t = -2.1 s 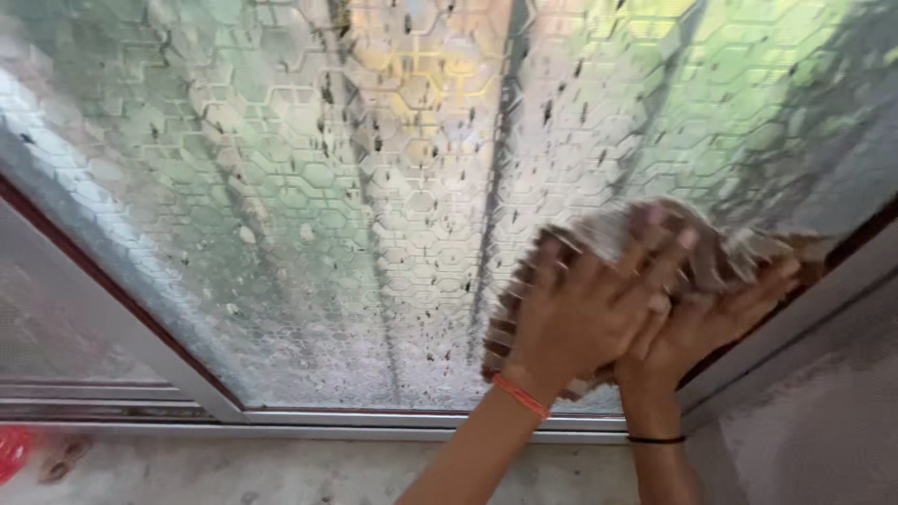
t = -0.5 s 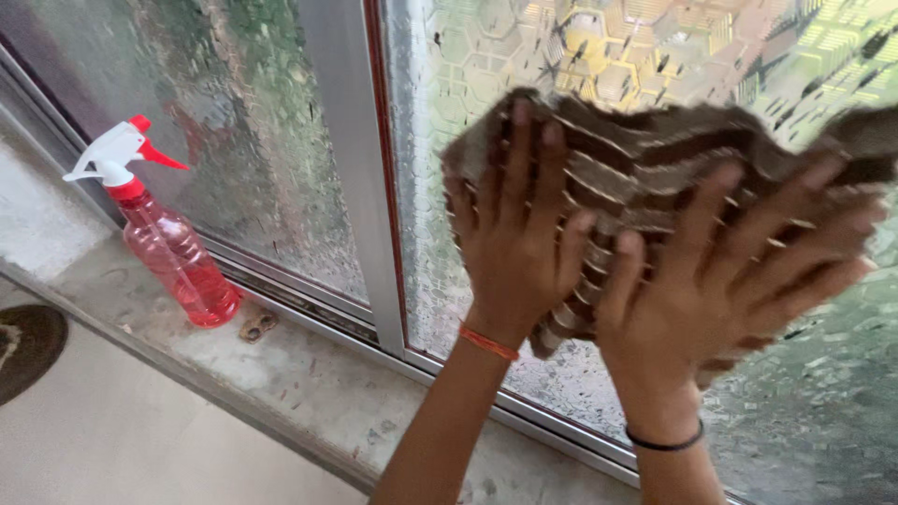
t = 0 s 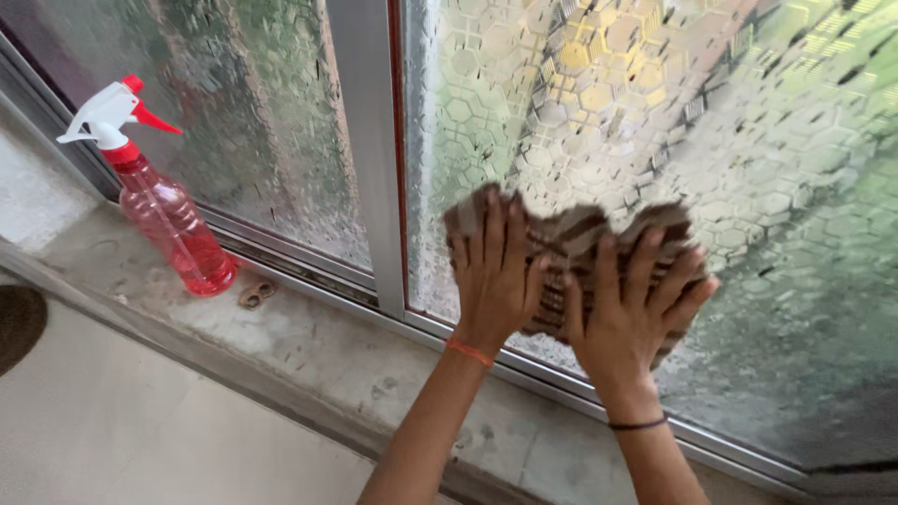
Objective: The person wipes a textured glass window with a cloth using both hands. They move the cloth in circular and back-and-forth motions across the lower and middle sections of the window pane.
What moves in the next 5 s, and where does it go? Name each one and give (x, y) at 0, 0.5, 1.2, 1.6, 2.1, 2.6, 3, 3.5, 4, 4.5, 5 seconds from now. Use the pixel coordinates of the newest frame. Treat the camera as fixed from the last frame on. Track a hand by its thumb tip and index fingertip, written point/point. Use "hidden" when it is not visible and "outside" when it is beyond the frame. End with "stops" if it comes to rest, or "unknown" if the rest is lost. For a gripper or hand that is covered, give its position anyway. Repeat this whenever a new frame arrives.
brown striped cloth: (568, 274) (470, 217) (490, 331) (527, 329) (670, 351) outside (710, 205) (871, 234) outside outside outside
left hand: (540, 252)/(511, 204) (446, 213)/(437, 165) (469, 336)/(445, 294) (537, 325)/(487, 278) (673, 328)/(670, 274) outside (705, 185)/(702, 105) (824, 201)/(892, 111) outside outside outside
right hand: (569, 276)/(604, 232) (463, 206)/(461, 155) (505, 346)/(498, 313) (537, 331)/(552, 294) (683, 330)/(755, 306) outside (708, 215)/(804, 153) (890, 209)/outside outside outside outside

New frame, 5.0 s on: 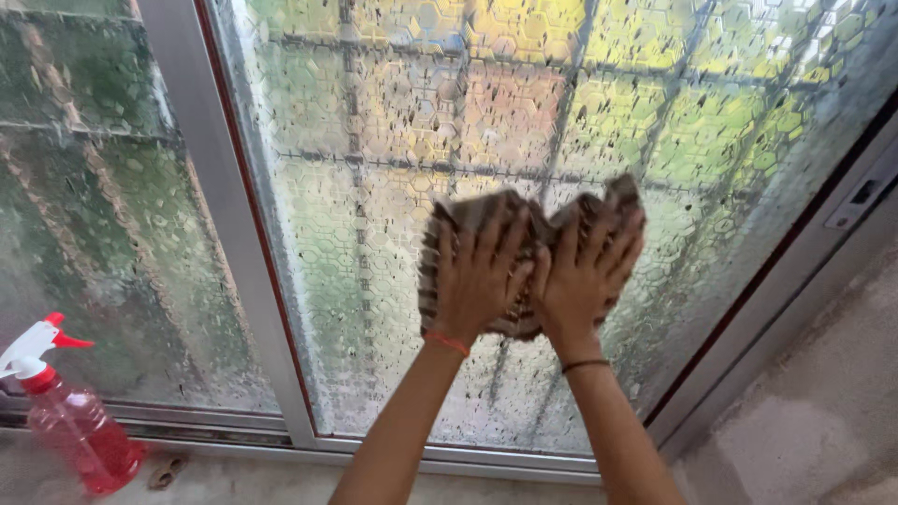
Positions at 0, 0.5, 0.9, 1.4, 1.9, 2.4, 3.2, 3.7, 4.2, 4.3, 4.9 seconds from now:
brown striped cloth: (526, 262) (648, 252) (636, 167) (547, 128) (379, 243) (375, 46) (327, 81) (670, 22) (678, 205) (642, 218) (360, 34)
left hand: (538, 256)/(528, 206) (661, 245)/(675, 194) (654, 170)/(653, 109) (530, 124)/(538, 70) (371, 216)/(343, 168) (358, 19)/outside (306, 58)/outside outside (713, 202)/(742, 145) (674, 216)/(702, 165) outside
right hand: (551, 237)/(582, 196) (681, 222)/(736, 189) (668, 157)/(711, 109) (563, 103)/(611, 44) (388, 231)/(393, 183) outside (327, 65)/outside (713, 20)/outside (701, 195)/(758, 167) (668, 207)/(723, 180) (370, 13)/outside

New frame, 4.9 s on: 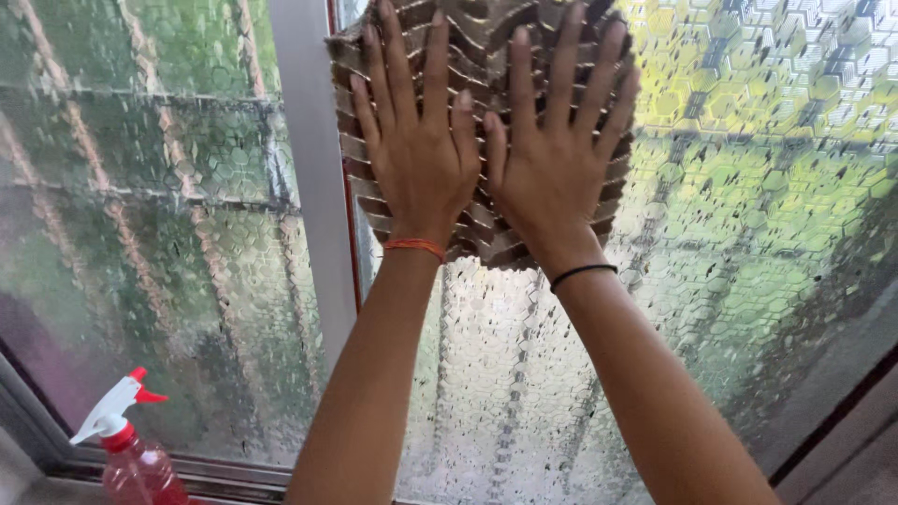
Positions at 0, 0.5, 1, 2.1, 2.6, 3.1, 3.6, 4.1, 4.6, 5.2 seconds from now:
brown striped cloth: (481, 126) (519, 81) (815, 74) (615, 102) (457, 158) (530, 274) (798, 297) (720, 362) (453, 312) (455, 360)
left hand: (465, 93)/(442, 24) (504, 30)/outside (872, 20)/outside (625, 40)/(591, 33) (435, 124)/(414, 62) (511, 262)/(481, 210) (823, 289)/(826, 225) (742, 355)/(761, 304) (443, 307)/(440, 265) (444, 352)/(427, 314)
right hand: (493, 109)/(522, 31) (547, 54)/outside (888, 31)/outside (656, 57)/outside (448, 136)/(465, 74) (524, 262)/(516, 216) (830, 284)/(858, 234) (737, 352)/(784, 313) (452, 311)/(465, 273) (456, 356)/(455, 323)

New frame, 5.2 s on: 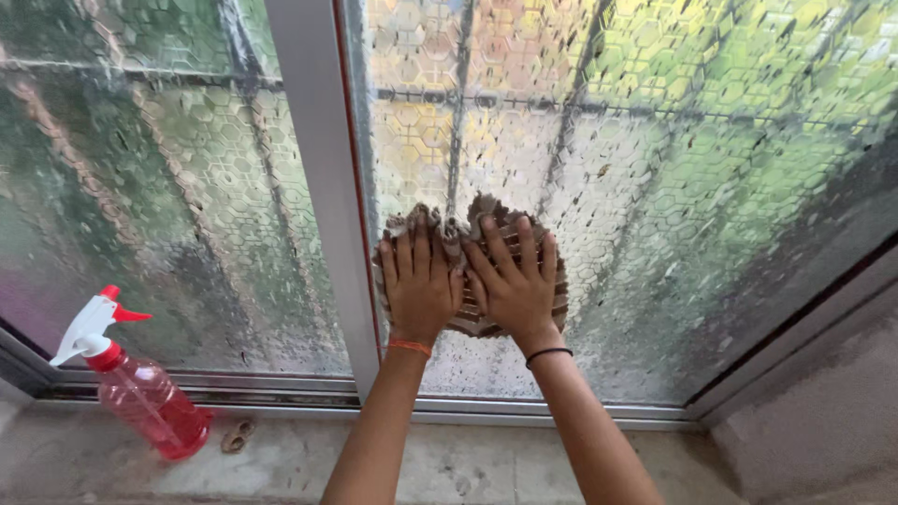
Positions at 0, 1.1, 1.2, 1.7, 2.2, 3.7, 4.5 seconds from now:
brown striped cloth: (470, 269) (640, 269) (645, 224) outside outside outside outside
left hand: (458, 263)/(439, 228) (630, 269)/(634, 237) (631, 222)/(637, 179) outside outside outside outside
right hand: (472, 266)/(469, 235) (652, 256)/(663, 223) (654, 210)/(669, 168) outside outside outside outside

